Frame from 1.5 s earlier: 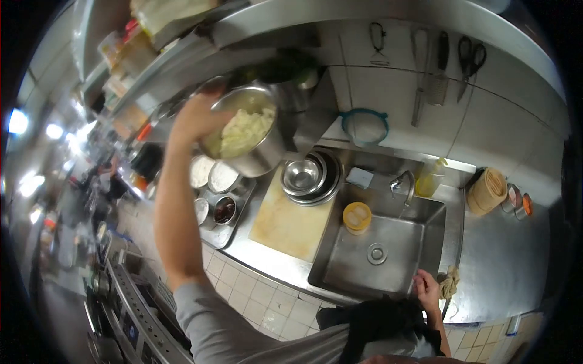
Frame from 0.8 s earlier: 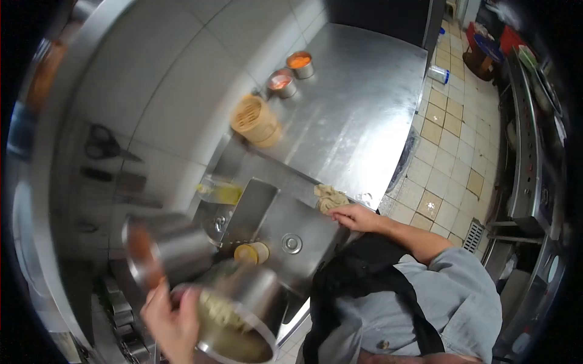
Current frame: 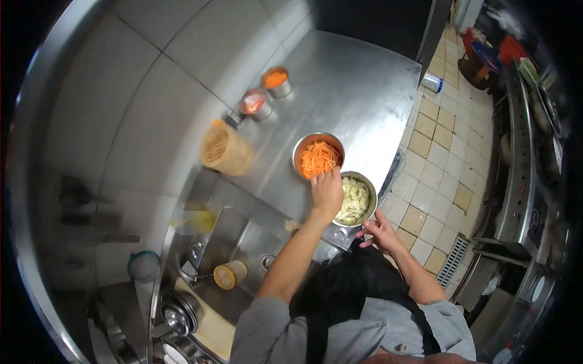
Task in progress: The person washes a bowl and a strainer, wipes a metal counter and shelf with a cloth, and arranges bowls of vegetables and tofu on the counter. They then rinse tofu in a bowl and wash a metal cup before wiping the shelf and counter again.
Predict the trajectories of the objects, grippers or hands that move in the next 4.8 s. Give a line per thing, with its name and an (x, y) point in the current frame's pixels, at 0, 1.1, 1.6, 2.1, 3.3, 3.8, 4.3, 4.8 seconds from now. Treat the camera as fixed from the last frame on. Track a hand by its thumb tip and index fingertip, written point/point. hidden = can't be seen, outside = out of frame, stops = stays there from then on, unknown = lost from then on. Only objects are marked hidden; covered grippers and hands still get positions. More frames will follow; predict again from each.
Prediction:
steel pot of shredded carrots: (319, 157) (326, 47) stops
steel pot of pale shredded vegetables: (352, 199) (353, 83) stops
steel pot of broccoli: hidden outside (114, 339) (117, 342) outside (261, 249) (340, 120) (377, 80)
steel pot of leafy greens: (107, 327) (107, 327) (107, 327) (114, 331) hidden (314, 301) (369, 159) (407, 109)
left hand: (335, 180)/(337, 172) (136, 355)/(129, 355) (102, 332)/(100, 329) (102, 326)/(98, 322) outside (275, 287)/(267, 270) (350, 145)/(350, 136) (392, 101)/(390, 93)
right hand: (364, 222)/(369, 207) (291, 230)/(287, 222) (270, 268)/(268, 261) (272, 268)/(271, 261) (322, 247)/(315, 242) (420, 189)/(415, 183) (470, 202)/(467, 197) (490, 170)/(487, 168)

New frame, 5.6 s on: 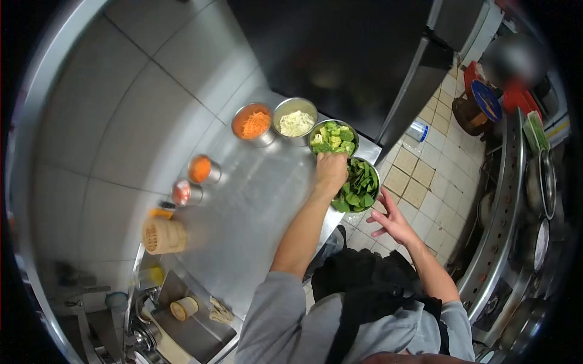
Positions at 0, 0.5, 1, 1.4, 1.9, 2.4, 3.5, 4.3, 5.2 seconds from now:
steel pot of shredded carrots: (253, 124) (253, 124) (253, 95) stops
steel pot of broccoli: (333, 141) (320, 124) stops
steel pot of leafy greens: (354, 185) (346, 173) (367, 161) (366, 148) (360, 142) stops
left hand: (341, 167)/(345, 163) (271, 151)/(252, 143) (256, 120)/(243, 105) (289, 172)/(277, 152) (274, 294)/(255, 293) (394, 343)/(389, 345) outside outside (97, 354)/(89, 351)
right hand: (374, 212)/(383, 189) (362, 182)/(367, 162) (379, 172)/(384, 156) (378, 160)/(383, 145) (395, 202)/(388, 202) (371, 230)/(366, 228) (243, 359)/(241, 357) (188, 347)/(190, 344) (184, 350)/(183, 346)

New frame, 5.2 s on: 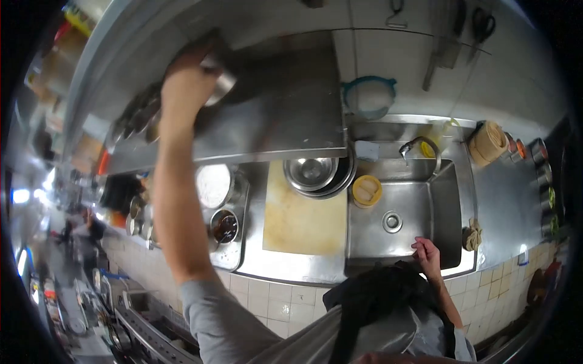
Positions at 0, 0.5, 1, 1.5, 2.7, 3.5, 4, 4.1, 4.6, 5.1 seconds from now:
steel pot of chopped cabbage: (214, 80) (399, 163) (476, 220) (508, 235) (534, 151) stops
steel pot of yellow food: hidden hidden hidden hidden hidden (168, 128) (182, 109) (184, 105) (198, 102) (216, 106)
steel pot of tofu slabs: hidden hidden hidden hidden hidden (156, 96) (173, 83) (176, 80) (194, 69) (227, 66)

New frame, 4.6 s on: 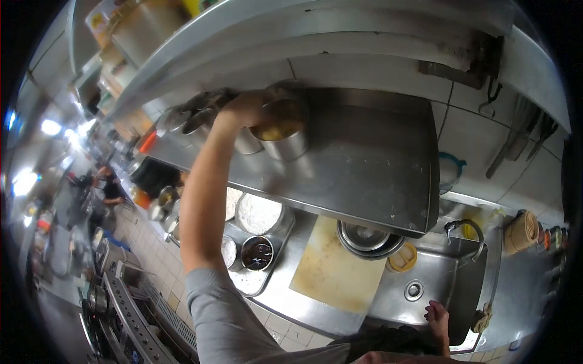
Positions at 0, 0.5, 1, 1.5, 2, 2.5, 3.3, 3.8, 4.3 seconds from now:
steel pot of yellow food: (281, 130) (300, 142) (282, 231) outside (498, 333) (523, 297) (547, 280) stops
steel pot of tofu slabs: (287, 93) (326, 105) (360, 172) hidden hidden (541, 289) hidden hidden hidden
steel pot of red onion: (246, 136) (252, 142) (266, 155) (508, 348) (533, 305) (539, 273) (555, 259) stops
left hand: (271, 121)/(277, 100) (302, 131)/(308, 110) (308, 212)/(322, 191) unknown
right hand: (430, 309)/(430, 304) (430, 316)/(431, 312) (441, 327)/(441, 323) (468, 360)/(470, 355) unknown

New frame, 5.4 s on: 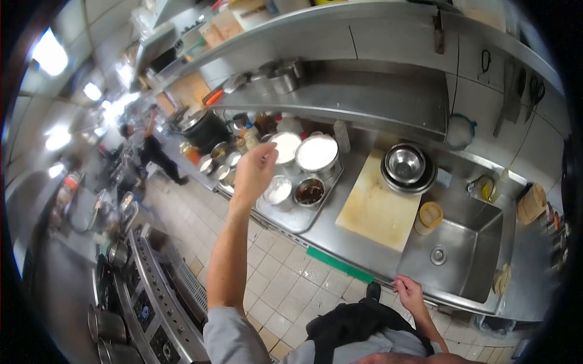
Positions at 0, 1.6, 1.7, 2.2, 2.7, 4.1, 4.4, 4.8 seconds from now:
empty steel cup: (262, 82) (236, 97) (238, 110) (337, 228) (415, 331) hidden hidden hidden
left hand: (275, 155)/(272, 147) (229, 103)/(227, 98) (226, 117)/(229, 110) (311, 224)/(320, 208) (394, 323)/(411, 305) (396, 286)/(406, 287) stops
right hand: (399, 282)/(396, 277) (365, 261)/(370, 256) (366, 263)/(370, 257) (389, 313)/(394, 306) (392, 329)/(391, 319) (394, 310)/(396, 309) (377, 325)/(379, 326) (380, 321)/(382, 322)

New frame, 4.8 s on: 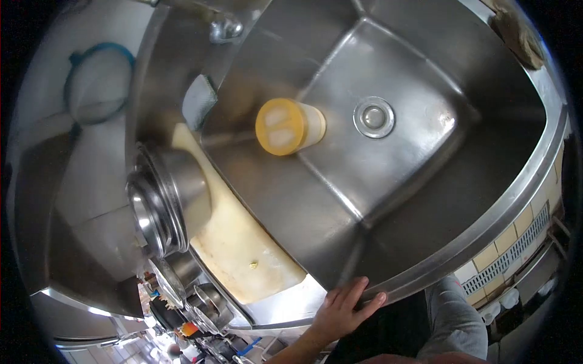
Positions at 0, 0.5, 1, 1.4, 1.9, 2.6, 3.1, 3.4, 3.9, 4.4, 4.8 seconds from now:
steel pot of dark mushrooms: (102, 292) (102, 292) (102, 292) (102, 292) (102, 292) (107, 289) (105, 295) (101, 313) hidden hidden hidden
steel pot of white chunks: (91, 269) (91, 269) (91, 269) (91, 269) (91, 269) (92, 268) (89, 274) (79, 285) hidden hidden hidden
small steel pot: (100, 279) (100, 279) (100, 279) (100, 279) (106, 282) (114, 286) (114, 291) (103, 305) (79, 347) hidden hidden
left hand: (368, 305)/(383, 293) (362, 307)/(383, 296) (352, 317)/(372, 308) (151, 363)/(142, 363) (90, 311)/(84, 297) (99, 291)/(92, 282) (98, 298)/(89, 287) (91, 314)/(84, 306) unknown
right hand: (431, 232)/(434, 225) (423, 219)/(424, 212) (410, 273)/(410, 264) (417, 312)/(420, 300) (348, 316)/(352, 305) (321, 328)/(324, 321) (346, 333)/(355, 321) (365, 329)/(374, 316) (428, 332)/(436, 319) (510, 312)/(510, 305) (518, 313)/(517, 309)

